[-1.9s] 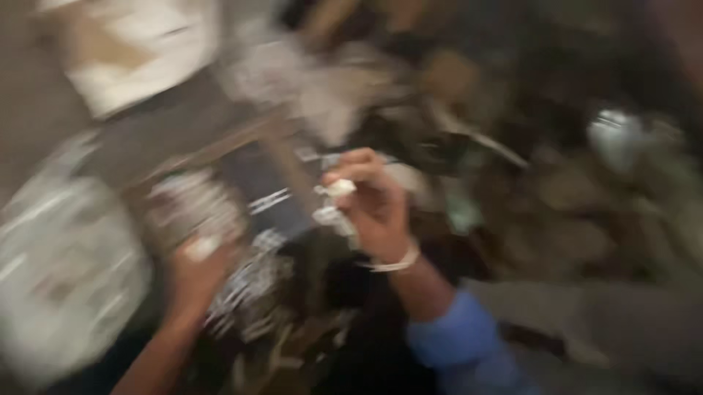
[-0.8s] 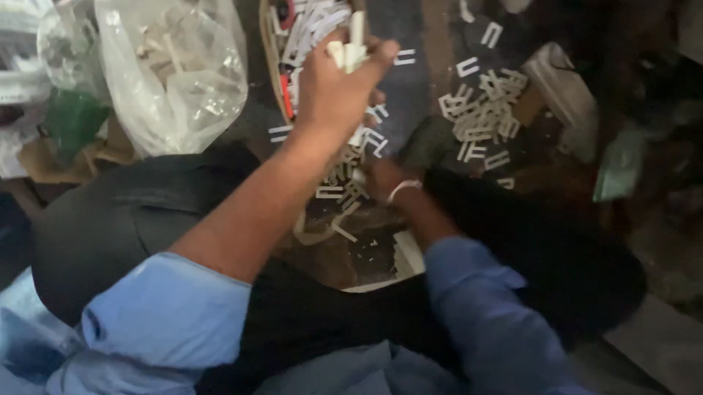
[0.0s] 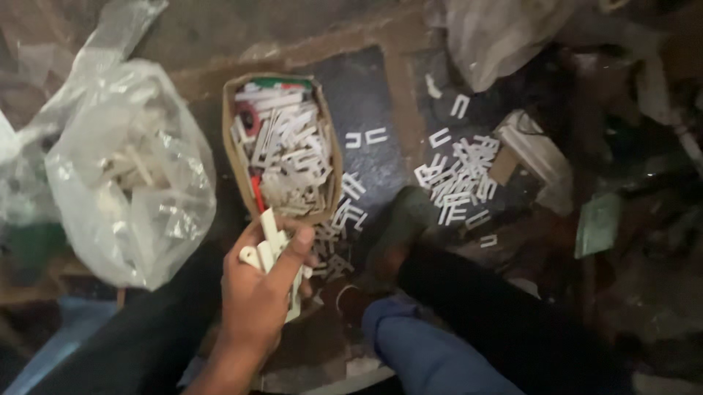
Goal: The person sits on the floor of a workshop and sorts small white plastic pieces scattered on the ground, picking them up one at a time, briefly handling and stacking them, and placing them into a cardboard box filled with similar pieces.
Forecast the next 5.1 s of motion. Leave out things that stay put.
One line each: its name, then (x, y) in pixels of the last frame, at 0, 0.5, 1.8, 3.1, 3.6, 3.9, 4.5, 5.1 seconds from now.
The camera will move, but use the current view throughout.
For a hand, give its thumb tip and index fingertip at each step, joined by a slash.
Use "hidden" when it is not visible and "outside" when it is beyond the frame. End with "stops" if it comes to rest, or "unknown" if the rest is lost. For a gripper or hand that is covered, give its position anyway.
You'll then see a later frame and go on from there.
bunch of white plastic pieces: (272, 255) (284, 244) (331, 292) (336, 273) (318, 256) (300, 237) (314, 246) (292, 218)
small white plastic clip: hidden (397, 107) (411, 234) (362, 260) (375, 247) (438, 204) hidden hidden
long white U-shaped plastic piece: hidden hidden hidden hidden (352, 268) (319, 245) (350, 260) (349, 277)
left hand: (308, 232)/(305, 230) (320, 225)/(316, 224) (341, 274)/(358, 248) (343, 253)/(362, 237) (341, 249)/(339, 235) (310, 233)/(322, 201) (342, 249)/(342, 219) (309, 225)/(304, 178)
right hand: (320, 307)/(314, 295) (384, 109)/(377, 109) (413, 236)/(399, 220) (359, 280)/(361, 268) (374, 257)/(378, 249) (450, 216)/(455, 194) (359, 280)/(362, 265) (362, 282)/(365, 269)

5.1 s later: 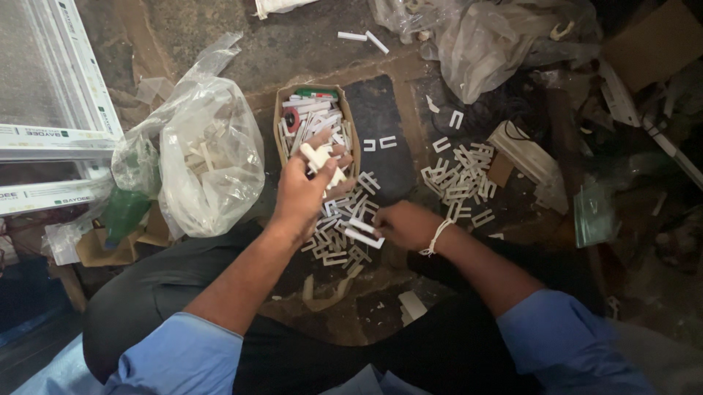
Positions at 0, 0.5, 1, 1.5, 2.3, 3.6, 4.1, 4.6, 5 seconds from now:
bunch of white plastic pieces: (321, 160) (350, 186) (337, 168) (344, 166) (333, 159) hidden hidden hidden hidden
cream plastic clip: hidden (360, 179) (406, 152) hidden hidden hidden hidden hidden hidden
flat white slotted plastic piece: hidden hidden hidden hidden hidden hidden hidden (424, 166) (458, 124)
left hand: (333, 163)/(330, 133) (373, 207)/(361, 176) (367, 171)/(357, 161) (349, 163)/(355, 146) (335, 170)/(334, 124) (290, 85)/(289, 86) (281, 71)/(283, 75) (302, 140)/(299, 138) (313, 150)/(315, 145)
right hand: (374, 234)/(376, 228) (367, 210)/(373, 183) (401, 161)/(404, 158) (384, 156)/(375, 159) (370, 196)/(377, 186) (363, 209)/(365, 196) (312, 159)/(317, 151) (443, 162)/(431, 163) (470, 129)/(457, 134)

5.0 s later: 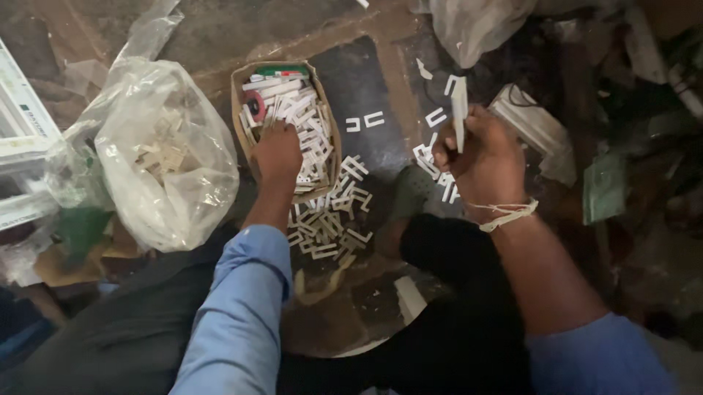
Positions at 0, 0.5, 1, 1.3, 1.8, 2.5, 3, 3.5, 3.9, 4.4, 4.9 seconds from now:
flat white slotted plastic piece: (459, 112) (392, 105) (381, 138) (395, 132) (378, 198) hidden hidden hidden hidden hidden hidden
thick white slotted plastic piece: hidden (277, 186) (242, 199) (299, 203) hidden hidden hidden hidden hidden hidden hidden
left hand: (288, 136)/(289, 130) (282, 166)/(285, 190) (236, 150)/(255, 216) (300, 175)/(313, 198) (306, 239)/(308, 235) (295, 181)/(293, 163) (301, 164)/(302, 160) (306, 179)/(301, 161) (151, 134)/(156, 137) (285, 117)/(284, 82) (274, 113)/(275, 110)
right hand: (475, 119)/(457, 125) (412, 117)/(409, 111) (399, 145)/(403, 137) (413, 137)/(413, 127) (399, 198)/(397, 192) (380, 196)/(385, 157) (369, 201)/(369, 165) (374, 199)/(377, 163) (373, 197)/(376, 159) (375, 216)/(370, 176) (370, 219)/(366, 177)

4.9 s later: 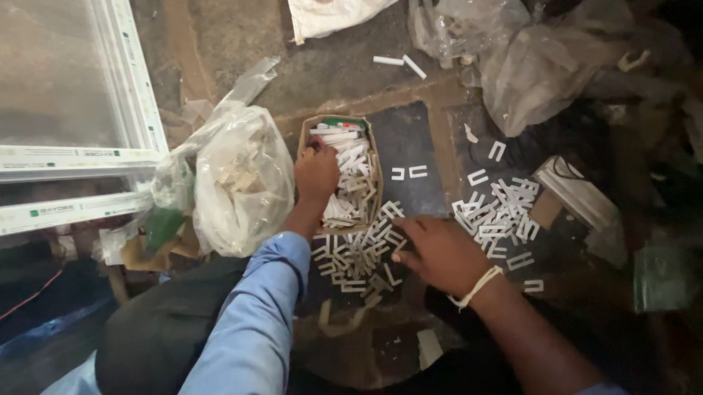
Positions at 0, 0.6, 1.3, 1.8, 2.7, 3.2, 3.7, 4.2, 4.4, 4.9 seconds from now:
bunch of white U-shaped clips: hidden hidden hidden hidden (378, 195) (416, 199) (417, 198) (396, 199) (394, 213) (410, 211)
white rectangular slotted plastic pieces: hidden hidden hidden hidden hidden hidden hidden (395, 159) (367, 179) (361, 218)
left hand: (332, 157)/(333, 155) (302, 152)/(303, 142) (240, 165)/(241, 169) (339, 173)/(336, 157) (374, 198)/(371, 184) (362, 195)/(363, 176) (356, 180)/(355, 173) (387, 172)/(386, 163) (361, 179)/(361, 174) (349, 187)/(372, 204)
right hand: (397, 259)/(399, 221) (390, 242)/(393, 209) (394, 242)/(398, 211) (391, 257)/(392, 221) (397, 228)/(408, 198) (411, 200)/(422, 195) (415, 200)/(427, 196) (403, 192)/(397, 191) (397, 201)/(393, 204) (422, 179)/(398, 189)

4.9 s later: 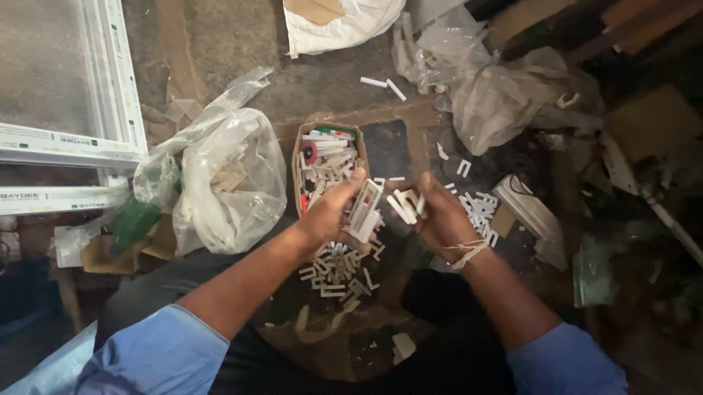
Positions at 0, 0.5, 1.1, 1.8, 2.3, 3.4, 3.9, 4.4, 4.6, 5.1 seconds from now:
bunch of white U-shaped clips: (408, 205) (446, 195) (446, 221) (433, 225) hidden (433, 258) (426, 249) (418, 241) (405, 248) hidden
white rectangular slotted plastic pieces: (365, 210) (359, 191) (368, 216) (351, 201) (365, 189) (349, 188) (357, 274) hidden hidden hidden
left hand: (358, 180)/(373, 199) (375, 206)/(371, 181) (384, 240)/(368, 210) (372, 218)/(352, 197) (376, 204)/(363, 188) (349, 180)/(347, 167) (346, 275)/(349, 268) (385, 224)/(383, 212) (378, 212)/(379, 201) (322, 148)/(311, 135)
right hand: (420, 177)/(397, 186) (431, 194)/(453, 183) (428, 223)/(445, 215) (413, 228)/(439, 222) (507, 233)/(516, 225) (402, 248)/(424, 251) (392, 257)/(411, 253) (436, 216)/(399, 232) (417, 223)/(386, 231) (459, 233)/(481, 218)

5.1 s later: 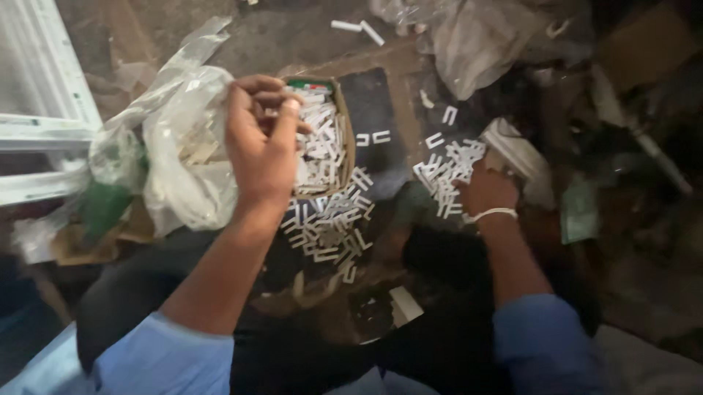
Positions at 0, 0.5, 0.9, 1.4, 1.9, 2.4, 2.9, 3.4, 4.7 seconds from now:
handful of white slotted plastic pieces: hidden hidden hidden hidden hidden hidden (383, 140) (363, 157) (360, 163)
thin cream plastic clip: hidden hidden hidden hidden hidden hidden hidden (378, 163) (473, 147)
left hand: (294, 97)/(279, 82) (248, 72)/(232, 62) (270, 35)/(254, 25) (232, 82)/(218, 74) (235, 88)/(223, 82) (243, 82)/(232, 77) (320, 133)/(352, 120) (347, 150)/(365, 134) (344, 149)/(369, 141)
right hand: (449, 181)/(471, 164) (326, 173)/(322, 153) (314, 172)/(319, 139) (308, 169)/(314, 138) (301, 186)/(302, 156) (305, 180)/(310, 161) (373, 149)/(374, 141) (377, 175)/(373, 140) (460, 146)/(459, 142)

